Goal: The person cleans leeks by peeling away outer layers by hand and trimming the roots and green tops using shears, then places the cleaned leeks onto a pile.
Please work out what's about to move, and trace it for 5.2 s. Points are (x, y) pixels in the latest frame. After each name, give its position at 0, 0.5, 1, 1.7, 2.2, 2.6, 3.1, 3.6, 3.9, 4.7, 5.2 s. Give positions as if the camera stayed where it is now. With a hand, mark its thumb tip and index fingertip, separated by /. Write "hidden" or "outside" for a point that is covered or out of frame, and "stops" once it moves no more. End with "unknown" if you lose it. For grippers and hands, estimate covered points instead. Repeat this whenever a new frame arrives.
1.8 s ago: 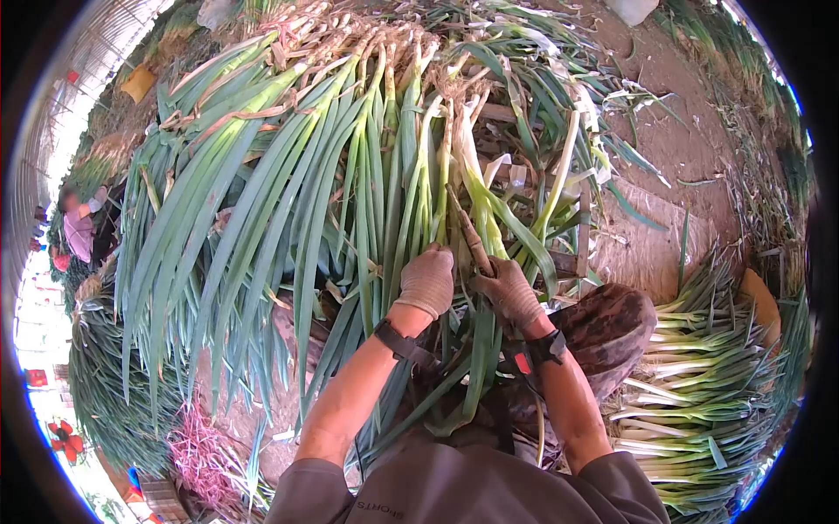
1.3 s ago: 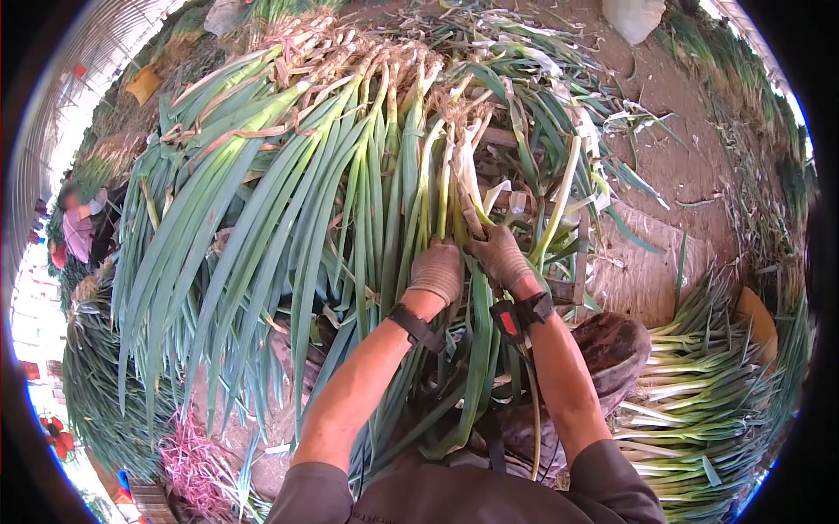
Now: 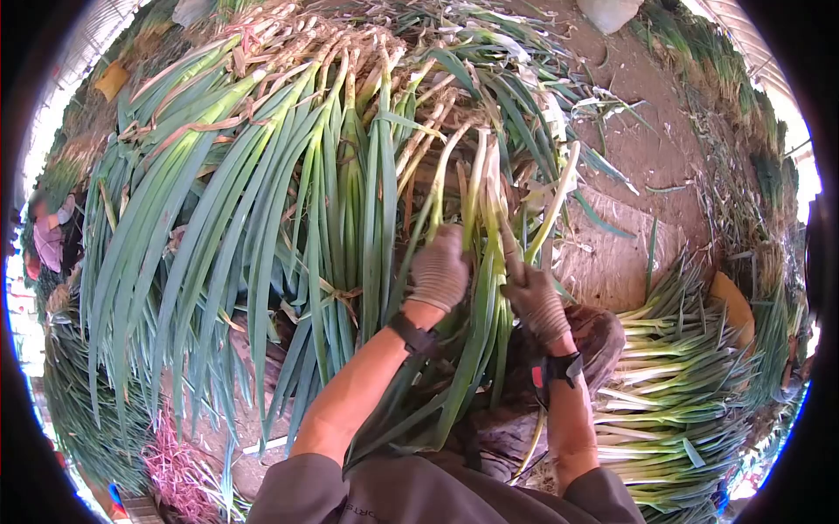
trimming shears: (510, 249) (457, 264) (466, 192) (473, 211) (437, 250) (412, 310) (398, 230) (391, 167) (389, 149) (434, 239) (423, 257)
thick leek: (381, 157) (381, 157) (381, 157) (381, 157) (363, 166) (349, 251) (342, 256) (346, 240) (345, 236) (467, 251) (465, 252)
left hand: (472, 254)/(457, 235) (431, 240)/(416, 230) (432, 240)/(418, 237) (420, 196)/(413, 181) (370, 224)/(361, 179) (367, 334)/(337, 281) (369, 334)/(336, 283) (367, 338)/(336, 285) (366, 337)/(336, 284) (437, 373)/(441, 361) (379, 295)/(379, 279)
right hand: (505, 289)/(509, 280) (459, 303)/(467, 292) (463, 220)/(474, 214) (465, 258)/(471, 250) (446, 308)/(450, 280) (424, 359)/(431, 328) (405, 277)/(415, 256) (393, 201)/(405, 193) (391, 183)/(400, 181) (430, 287)/(441, 270) (421, 303)/(432, 294)

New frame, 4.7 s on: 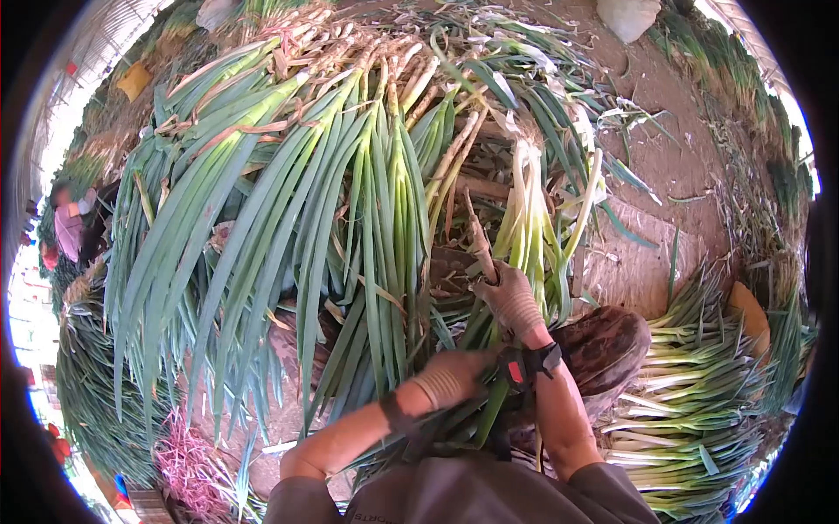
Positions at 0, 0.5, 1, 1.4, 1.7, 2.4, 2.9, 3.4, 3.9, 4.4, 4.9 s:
trimming shears: (480, 244) (469, 262) (453, 247) (463, 209) (478, 190) (483, 226) (485, 161) (539, 202) (559, 240) (507, 249) (437, 273)
thin leek: (446, 190) (438, 201) (439, 202) (444, 189) (445, 182) (467, 201) (469, 199) (514, 218) (537, 244) (529, 235) (529, 235)
long leek: hidden hidden hidden hidden hidden (437, 185) (437, 185) (437, 185) (437, 185) (437, 185) (418, 209)
left hand: (479, 373)/(482, 361) (422, 297)/(423, 282) (411, 280)/(413, 275) (437, 239)/(436, 232) (436, 216)/(431, 210) (452, 234)/(444, 229) (452, 238)/(446, 226) (484, 266)/(480, 251) (517, 285)/(509, 274) (472, 268)/(462, 260) (412, 259)/(400, 228)
right hand: (476, 290)/(485, 274) (467, 305)/(476, 297) (452, 284)/(463, 279) (464, 241)/(475, 241) (476, 221)/(485, 221) (482, 262)/(492, 257) (482, 181)/(492, 189) (531, 228)/(536, 231) (549, 278)/(552, 272) (507, 299)/(514, 280) (444, 313)/(453, 298)

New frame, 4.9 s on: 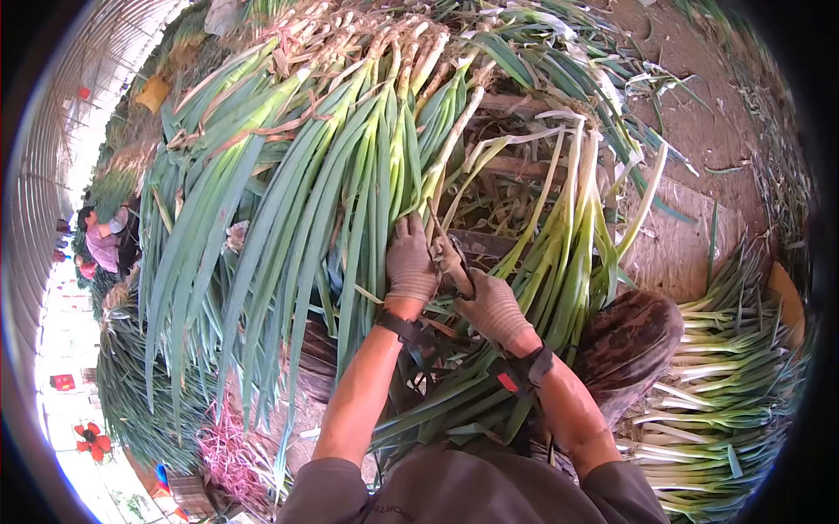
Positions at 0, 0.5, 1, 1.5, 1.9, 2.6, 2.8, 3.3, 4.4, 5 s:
trimming shears: (452, 259) (451, 242) (470, 177) (493, 137) (498, 253) (522, 198) (470, 234) (472, 234) (471, 308) (466, 283)
long leek: (427, 194) (430, 184) (437, 170) (454, 174) (470, 190) (529, 196) stops
long leafy leek: hidden hidden hidden hidden hidden (389, 101) (389, 101) (365, 102) (431, 248) (427, 246)
left hand: (428, 244)/(413, 214) (429, 224)/(423, 204) (428, 216)/(423, 201) (445, 223)/(423, 203) (470, 221)/(449, 213) (472, 187)/(463, 181) (422, 170)/(401, 142) (383, 139)/(370, 118) (433, 277)/(419, 268) (429, 277)/(419, 271)
right hand: (460, 301)/(470, 284) (453, 275)/(465, 267) (467, 205)/(480, 204) (492, 166)/(503, 163) (500, 307)/(516, 285) (528, 248)/(533, 225) (491, 284)/(491, 247) (486, 289)/(491, 256) (478, 355)/(490, 324) (472, 334)/(485, 302)

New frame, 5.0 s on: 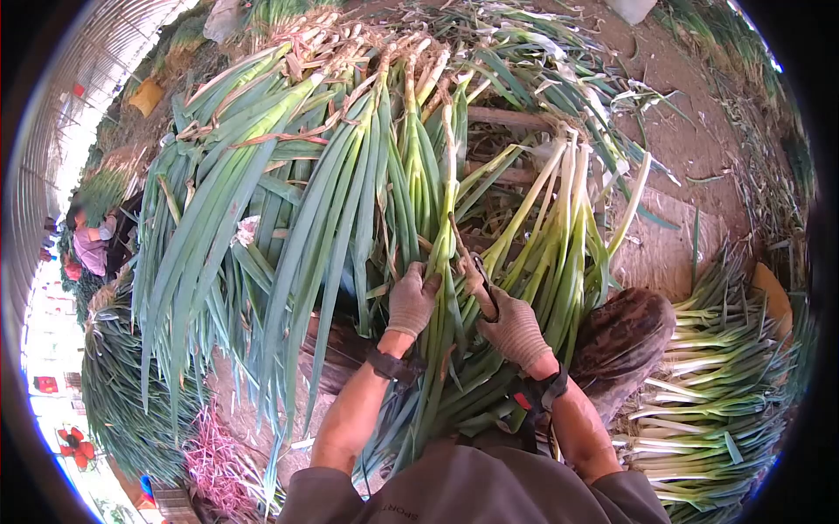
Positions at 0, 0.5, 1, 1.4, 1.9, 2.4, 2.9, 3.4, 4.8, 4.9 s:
trimming shears: (475, 278) (472, 231) (468, 175) (471, 167) (488, 198) (493, 225) (489, 304) (488, 270) (501, 190) (503, 184)
long leafy leek: (444, 238) (443, 231) (441, 217) (441, 225) (503, 239) stops
thick leafy leek: (416, 151) (416, 151) (416, 151) (416, 151) (416, 151) (419, 145) (467, 216) stops
left hand: (439, 274)/(427, 269) (437, 275)/(426, 271) (437, 276)/(427, 270) (438, 277)/(429, 271) (449, 217)/(442, 205) (433, 189)/(416, 168) (448, 270)/(440, 253) (444, 264)/(436, 251) stops
right hand: (481, 325)/(491, 297) (477, 270)/(489, 252) (473, 205)/(482, 196) (474, 198)/(484, 189) (490, 241)/(499, 221) (496, 272)/(504, 250) (494, 355)/(506, 324) (487, 311)/(497, 292) (498, 222)/(509, 219) (499, 212)/(510, 210)

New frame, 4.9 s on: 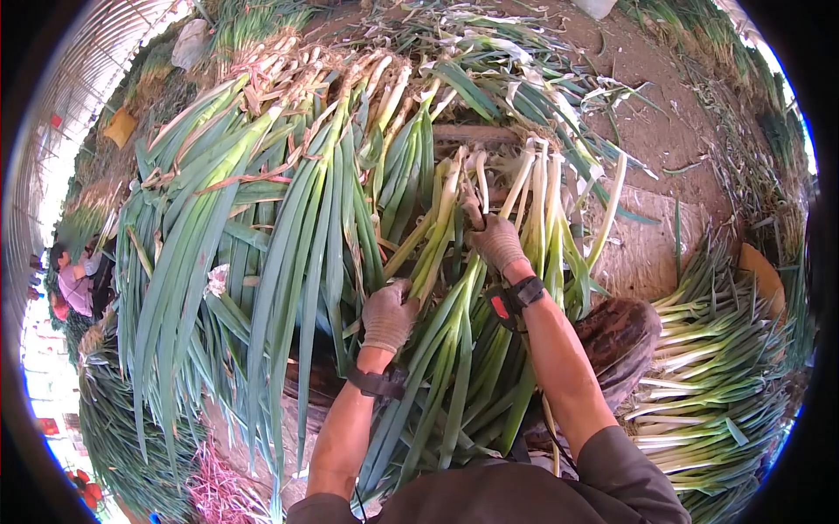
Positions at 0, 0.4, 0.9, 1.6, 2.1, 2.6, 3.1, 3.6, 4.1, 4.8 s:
trimming shears: (472, 207) (472, 206) (473, 330) (517, 232) (447, 253) (444, 267) (458, 341) (440, 288) (429, 234) (411, 171)
thick leafy leek: (434, 242) (435, 239) (430, 253) (494, 276) (473, 248) stops
large leek with withered leaf: (325, 157) (325, 157) (325, 157) (325, 157) (319, 165) (356, 179) (409, 260) (409, 263) (405, 251) (405, 242)
left hand: (416, 298)/(411, 285) (414, 300)/(406, 288) (422, 302)/(404, 280) (486, 350)/(474, 334) (348, 196)/(315, 156) (367, 227)/(342, 206) (415, 312)/(389, 302) (404, 311)/(381, 295) (400, 313)/(377, 294) (402, 320)/(387, 285)
right hand: (470, 237)/(482, 233) (471, 238)/(479, 238) (485, 375)/(492, 351) (510, 274)/(519, 266) (460, 315)/(461, 283) (456, 327)/(459, 294) (468, 389)/(479, 355) (452, 328)/(462, 304) (442, 268)/(453, 254) (421, 197)/(431, 191)

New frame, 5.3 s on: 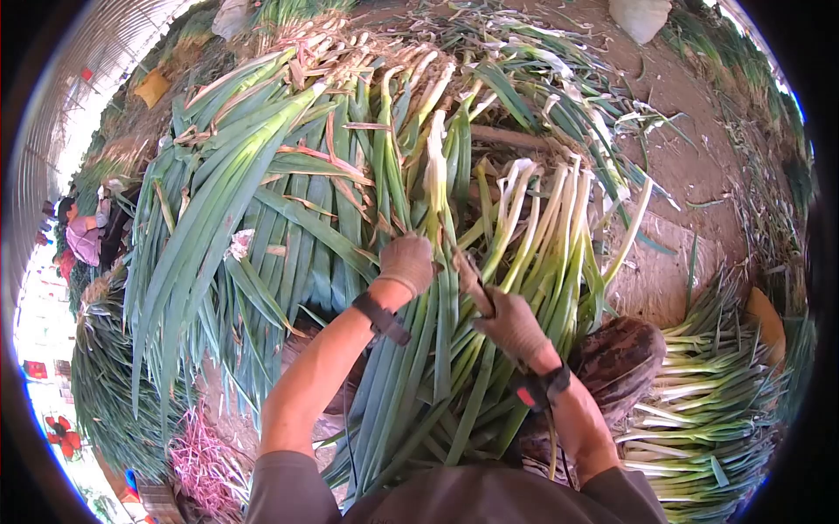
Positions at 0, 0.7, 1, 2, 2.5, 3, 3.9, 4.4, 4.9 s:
trimming shears: (471, 282) (510, 341) (548, 354) (523, 412) (541, 426) stops
large leek with withered leaf: (437, 229) (455, 260) (456, 271) hidden hidden hidden hidden hidden hidden
bunch of peeled leeks: hidden hidden hidden (472, 286) (446, 262) (465, 258) (471, 238) (578, 2) (697, 142)
left hand: (438, 269)/(421, 256) (476, 306)/(456, 274) (481, 326)/(465, 294) (481, 283)/(470, 265) (453, 274)/(455, 247) (417, 248)/(422, 220) (493, 301)/(471, 260) (280, 120)/(187, 73) (266, 37)/(206, 6)
right hand: (477, 321)/(487, 301) (513, 401)/(527, 371) (537, 407)/(551, 381) (528, 456)/(547, 423) (502, 262)/(528, 260) (509, 216)/(534, 210) (460, 203)/(485, 193) unknown

